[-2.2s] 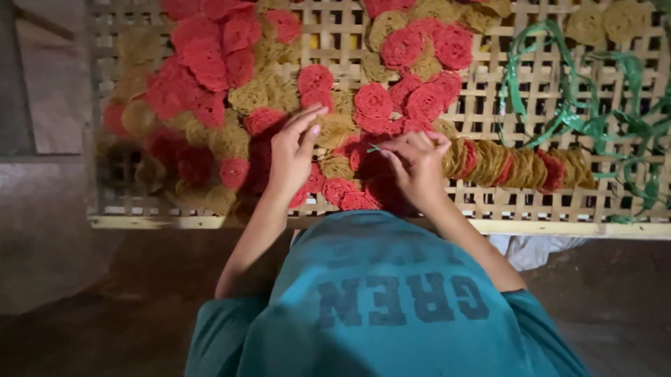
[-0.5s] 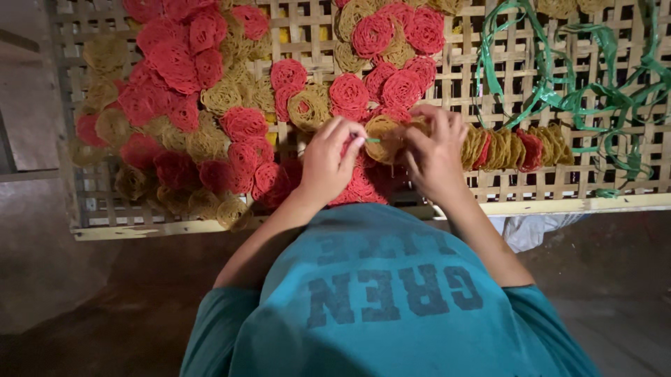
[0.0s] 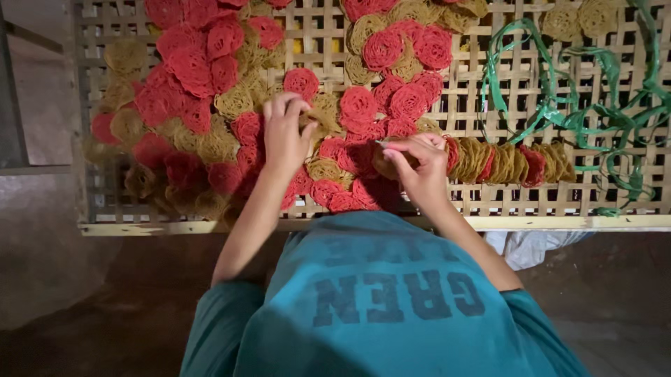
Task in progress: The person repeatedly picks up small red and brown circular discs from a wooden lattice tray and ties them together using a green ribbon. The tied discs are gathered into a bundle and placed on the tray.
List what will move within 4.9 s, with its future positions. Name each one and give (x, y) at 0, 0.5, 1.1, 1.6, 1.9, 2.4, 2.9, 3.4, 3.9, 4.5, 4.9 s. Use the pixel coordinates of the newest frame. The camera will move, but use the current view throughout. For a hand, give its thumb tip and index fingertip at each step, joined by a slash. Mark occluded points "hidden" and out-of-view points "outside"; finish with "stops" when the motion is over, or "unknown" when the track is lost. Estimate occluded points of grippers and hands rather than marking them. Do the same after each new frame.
brown lacy disc: (315, 121) (366, 133) (390, 147) hidden hidden hidden hidden hidden hidden hidden hidden
brown lacy disc: (325, 171) hidden hidden (325, 168) (344, 136) (363, 136) (369, 155) hidden hidden hidden hidden
red lacy disc: (301, 114) (301, 114) (301, 114) (301, 114) (301, 114) (301, 114) (301, 114) (316, 125) (327, 133) (326, 153) hidden
brown lacy disc: (326, 107) (326, 107) (326, 107) (326, 107) (326, 107) (326, 107) (326, 107) (326, 107) (326, 107) (329, 97) (357, 131)
left hand: (311, 123)/(306, 108) (355, 140)/(357, 121) (362, 140)/(368, 135) (322, 163)/(318, 150) (329, 136)/(336, 118) (356, 145)/(360, 123) (358, 145)/(359, 137) (326, 115)/(315, 88) (327, 126)/(326, 115) (336, 104)/(331, 88) (341, 130)/(353, 118)
right hand: (388, 153)/(388, 148) (373, 148)/(374, 140) (413, 139)/(402, 125) (394, 149)/(395, 147) (374, 152)/(376, 148) (370, 153)/(375, 148) (384, 156)/(374, 141) (400, 149)/(397, 150) (378, 150)/(381, 149) (385, 148)/(386, 145) (374, 145)/(381, 143)

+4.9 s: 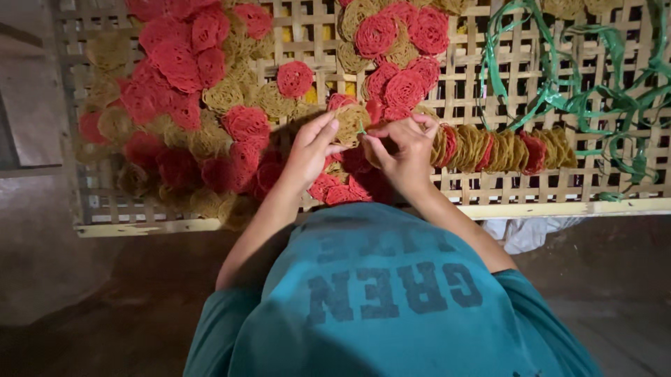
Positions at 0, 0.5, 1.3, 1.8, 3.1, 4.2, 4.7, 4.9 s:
brown lacy disc: (350, 124) (360, 127) (361, 128) (358, 132) (360, 138) (376, 147) hidden hidden
brown lacy disc: hidden hidden hidden hidden hidden (356, 26) (351, 110) (361, 117)
left hand: (334, 122)/(346, 110) (353, 133)/(363, 114) (351, 130)/(357, 114) (347, 131)/(357, 117) (349, 130)/(357, 118) (349, 24)/(343, 16) (345, 112)/(349, 87) (354, 119)/(358, 95)
right hand: (368, 138)/(375, 136) (370, 135)/(377, 132) (372, 137)/(374, 133) (369, 131)/(374, 129) (367, 138)/(370, 134) (394, 133)/(394, 126) (363, 122)/(366, 118) (368, 127)/(369, 124)

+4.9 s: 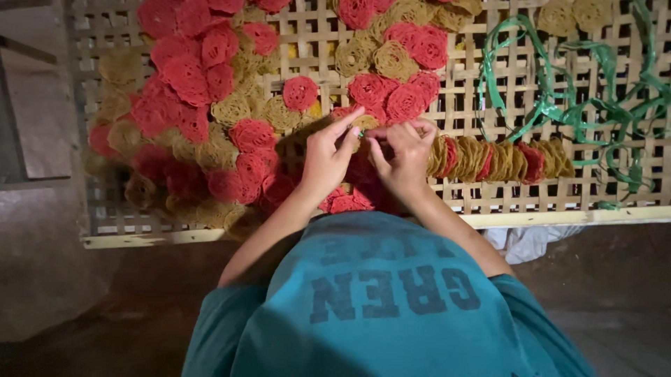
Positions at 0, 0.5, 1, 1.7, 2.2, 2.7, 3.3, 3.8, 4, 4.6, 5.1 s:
brown lacy disc: (364, 130) (372, 131) (372, 133) (370, 136) (368, 139) (374, 137) (373, 148) (383, 158) (385, 154) (382, 142) hidden
red lacy disc: (366, 90) (366, 90) (366, 90) (366, 90) (366, 90) (366, 90) (366, 90) (366, 90) (366, 90) (375, 95) (381, 119)
left hand: (357, 131)/(361, 108) (366, 136)/(369, 113) (365, 141)/(366, 116) (364, 146)/(367, 121) (362, 151)/(363, 123) (367, 148)/(369, 127) (363, 145)/(366, 139) (351, 110)/(366, 84) (367, 96)/(372, 77) (364, 96)/(360, 84) (367, 132)/(379, 108)
right hand: (370, 139)/(372, 136) (375, 141)/(379, 139) (378, 147)/(375, 140) (373, 146)/(377, 143) (378, 147)/(373, 143) (377, 142)/(387, 137) (381, 150)/(379, 141) (396, 145)/(392, 143) (398, 138)/(398, 137) (394, 126)/(393, 125) (383, 129)/(392, 127)

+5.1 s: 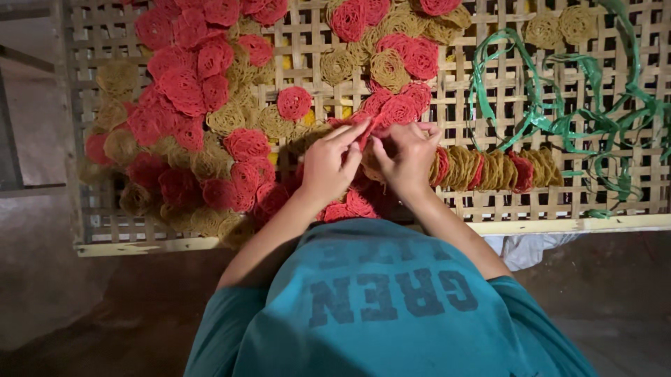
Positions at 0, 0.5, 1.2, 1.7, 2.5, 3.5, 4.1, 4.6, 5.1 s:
red lacy disc: (368, 132) (375, 135) (374, 138) (372, 151) (359, 174) hidden hidden hidden hidden
red lacy disc: hidden hidden hidden hidden hidden (359, 127) (360, 138) (355, 152) (362, 150)
left hand: (357, 143)/(369, 120) (365, 143)/(369, 127) (368, 145)/(371, 134) (367, 157)/(371, 149) (268, 91)/(259, 68) (355, 145)/(349, 132) (353, 158)/(352, 143) (352, 154)/(348, 139) (350, 152)/(360, 139)
right hand: (374, 140)/(383, 138) (379, 145)/(381, 141) (381, 144)/(388, 133) (380, 150)/(388, 127) (388, 157)/(388, 153) (366, 148)/(368, 144) (366, 148)/(374, 146) (370, 148)/(373, 147) (372, 149)/(375, 127)

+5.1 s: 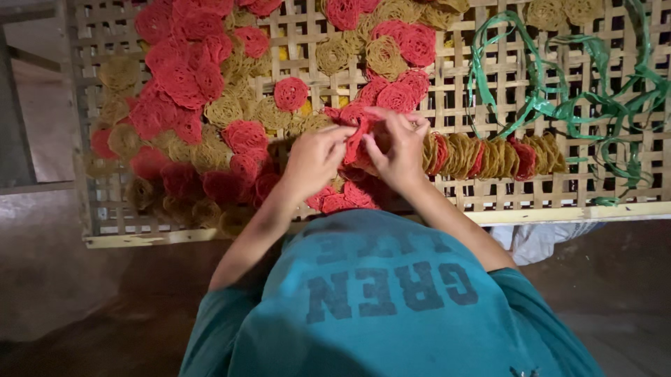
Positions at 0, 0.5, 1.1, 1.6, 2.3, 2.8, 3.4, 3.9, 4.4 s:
string of red and brown discs on green ribbon: (463, 156) (459, 159) (460, 156) (454, 154) (463, 158) (462, 157) (521, 178) (499, 161) (462, 160)
left hand: (345, 140)/(355, 127) (350, 135)/(350, 132) (359, 152)/(364, 144) (361, 144)/(367, 149) (347, 129)/(354, 129) (354, 135)/(363, 134) (515, 164)/(519, 172) (412, 143)/(422, 143) (354, 133)/(358, 134)
right hand: (366, 137)/(368, 115) (388, 150)/(378, 138) (363, 155)/(367, 153) (575, 145)/(578, 173) (617, 147)/(606, 149) (620, 142)/(610, 143) (534, 142)/(532, 135) (616, 182)/(618, 158) (606, 213)/(612, 212)

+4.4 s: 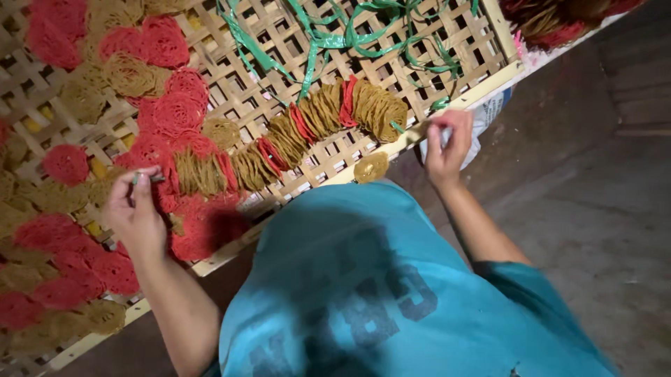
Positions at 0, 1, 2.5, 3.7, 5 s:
brown lacy disc: (371, 168) hidden (339, 71) (347, 85) hidden
left hand: (142, 176)/(152, 173) (151, 188)/(156, 182) (322, 64)/(324, 53) (344, 65)/(343, 54) (133, 178)/(147, 165)
right hand: (431, 123)/(434, 120) (394, 132)/(399, 124) (353, 68)/(367, 52) (356, 75)/(359, 54) (416, 53)/(411, 51)

